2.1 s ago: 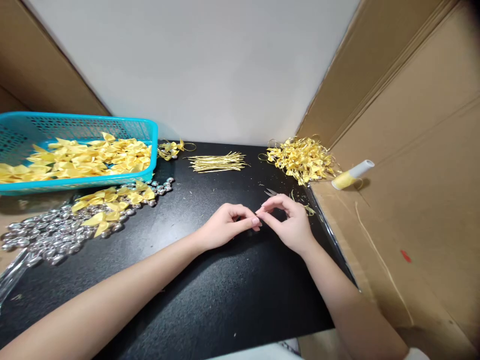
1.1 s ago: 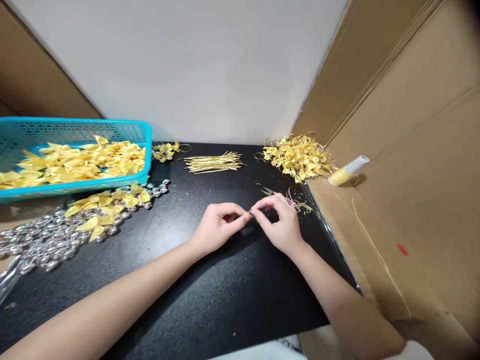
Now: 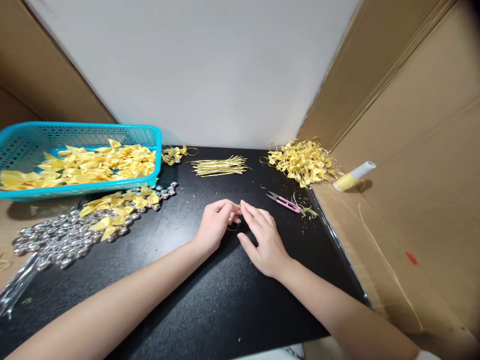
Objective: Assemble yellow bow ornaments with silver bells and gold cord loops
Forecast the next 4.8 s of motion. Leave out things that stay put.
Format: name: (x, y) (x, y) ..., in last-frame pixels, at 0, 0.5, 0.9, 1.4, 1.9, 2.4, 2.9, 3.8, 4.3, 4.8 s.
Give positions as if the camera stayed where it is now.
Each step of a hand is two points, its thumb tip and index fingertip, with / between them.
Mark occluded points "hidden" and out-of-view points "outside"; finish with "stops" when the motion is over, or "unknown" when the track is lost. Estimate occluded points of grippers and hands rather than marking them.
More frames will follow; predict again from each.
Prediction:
thin gold cord: (235, 220) (237, 224) (247, 216) (244, 209) (242, 203) (241, 205) (241, 208) (244, 214) (246, 220) (248, 216)
left hand: (235, 208)/(239, 214) (239, 208)/(240, 219) (242, 202)/(248, 213) (258, 225)/(256, 239) (242, 209)/(246, 218) (238, 210)/(242, 217) (238, 209)/(240, 218) (240, 215)/(245, 223) (244, 223)/(246, 235) (246, 212)/(252, 220)
right hand: (241, 234)/(237, 206) (252, 221)/(248, 205) (252, 219)/(247, 227) (258, 214)/(257, 219) (251, 224)/(242, 211) (236, 238)/(240, 205) (237, 237)/(239, 209) (252, 220)/(240, 211) (248, 224)/(245, 223) (254, 217)/(257, 221)

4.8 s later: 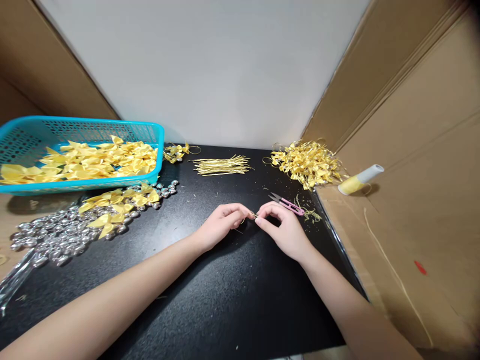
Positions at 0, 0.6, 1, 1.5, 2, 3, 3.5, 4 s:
thin gold cord: (250, 218) (257, 219) (261, 214) (259, 211) (260, 212) (259, 213) (262, 212) (259, 217)
left hand: (248, 214)/(253, 221) (257, 223)/(253, 226) (256, 217)/(250, 226) (252, 217)/(246, 227) (258, 215)/(257, 223) (257, 216)/(256, 225) (255, 217)/(258, 223) (259, 215)/(259, 223)
right hand: (256, 219)/(259, 223) (259, 216)/(264, 220) (269, 210)/(264, 207) (270, 212)/(273, 216) (262, 221)/(268, 223) (264, 213)/(263, 219) (268, 212)/(269, 215) (266, 216)/(267, 221)

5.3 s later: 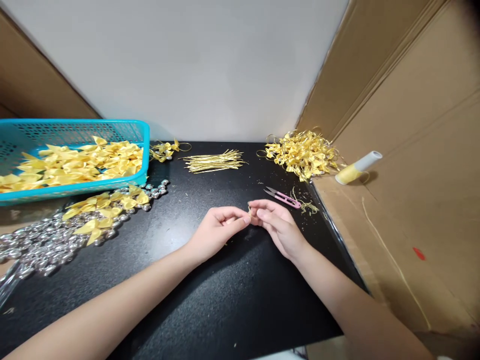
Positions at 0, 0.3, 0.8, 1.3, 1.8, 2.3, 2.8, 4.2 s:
thin gold cord: (249, 210) (248, 210) (249, 218) (253, 217) (252, 218) (246, 227) (248, 227) (250, 219)
right hand: (256, 211)/(252, 206) (257, 218)/(254, 213) (253, 219)/(250, 222) (262, 212)/(259, 219) (261, 211)/(259, 217) (257, 214)/(253, 220) stops

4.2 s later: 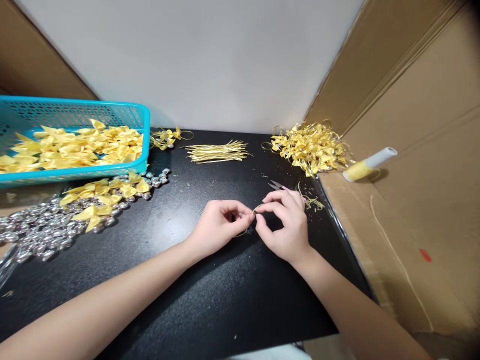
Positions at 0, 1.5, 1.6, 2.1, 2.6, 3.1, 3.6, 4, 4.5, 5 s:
thin gold cord: (253, 213) (250, 219) (250, 219) (251, 220) (250, 220) (249, 220) (254, 216) (251, 214) (254, 214) (256, 225)
left hand: (254, 218)/(253, 223) (251, 219)/(251, 227) (251, 220)/(251, 229) (250, 222)/(249, 232) (250, 223)/(250, 232) (251, 222)/(249, 233) (254, 220)/(252, 225) (252, 215)/(248, 220) (248, 220)/(244, 225) (248, 215)/(243, 223)
right hand: (260, 213)/(257, 216) (256, 215)/(254, 219) (255, 215)/(254, 219) (257, 214)/(257, 219) (256, 218)/(256, 222) (255, 216)/(255, 221) (256, 221)/(247, 209) (258, 209)/(256, 216) (261, 210)/(260, 217) (281, 193)/(285, 185)

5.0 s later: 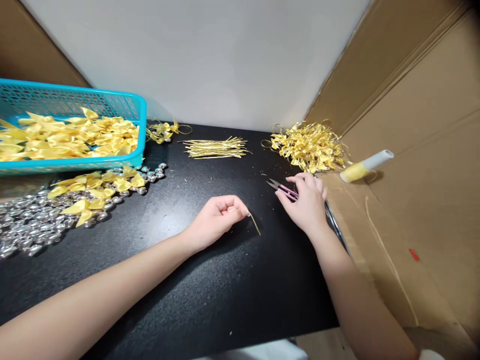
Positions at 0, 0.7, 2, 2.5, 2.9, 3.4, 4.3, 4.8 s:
thin gold cord: (254, 223) (256, 204) (246, 196) (244, 196) (246, 193) (240, 193) (254, 252) (242, 264)
pink thread snips: (283, 189) (285, 187) (263, 208) (263, 208) (264, 209) (265, 209) (324, 211) (348, 211)
left hand: (247, 213)/(241, 220) (249, 212)/(243, 218) (242, 200)/(239, 209) (244, 202)/(240, 210) (246, 204)/(240, 212) (246, 204)/(240, 213) (253, 256)/(244, 256) (262, 191)/(247, 194)
right hand: (279, 191)/(284, 184) (288, 184)/(286, 189) (264, 209)/(263, 215) (265, 210)/(263, 217) stops

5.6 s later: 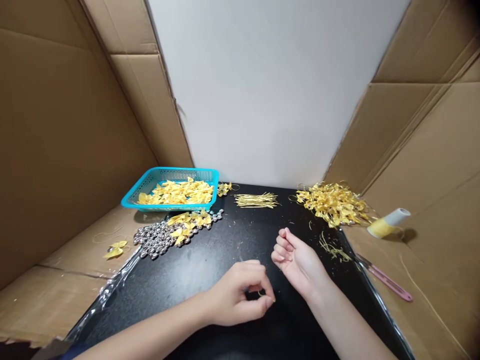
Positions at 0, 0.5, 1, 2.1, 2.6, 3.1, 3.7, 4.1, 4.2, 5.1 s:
thin gold cord: (260, 294) (255, 286) (256, 284) (282, 268) (279, 259) (280, 258) (282, 256) (284, 255) (282, 256) (276, 260)
yellow ribbon bow: hidden hidden hidden (229, 226) (272, 247) (273, 244) (275, 248) (273, 247) (274, 247) (278, 251)
left hand: (273, 294)/(267, 300) (274, 290)/(265, 296) (270, 351)/(274, 346) (228, 225)/(228, 227) (273, 249)/(272, 250) (272, 244)/(271, 244) (277, 246)/(272, 251) (275, 251)/(279, 238) (276, 251)/(279, 241) (280, 256)/(269, 258)
right hand: (282, 224)/(287, 233) (249, 250)/(244, 257) (266, 235)/(271, 253) (282, 251)/(290, 272) (284, 244)/(278, 262) (284, 248)/(273, 255) (282, 258)/(272, 253) (298, 251)/(302, 270) (295, 254)/(301, 273) (282, 257)/(297, 275)

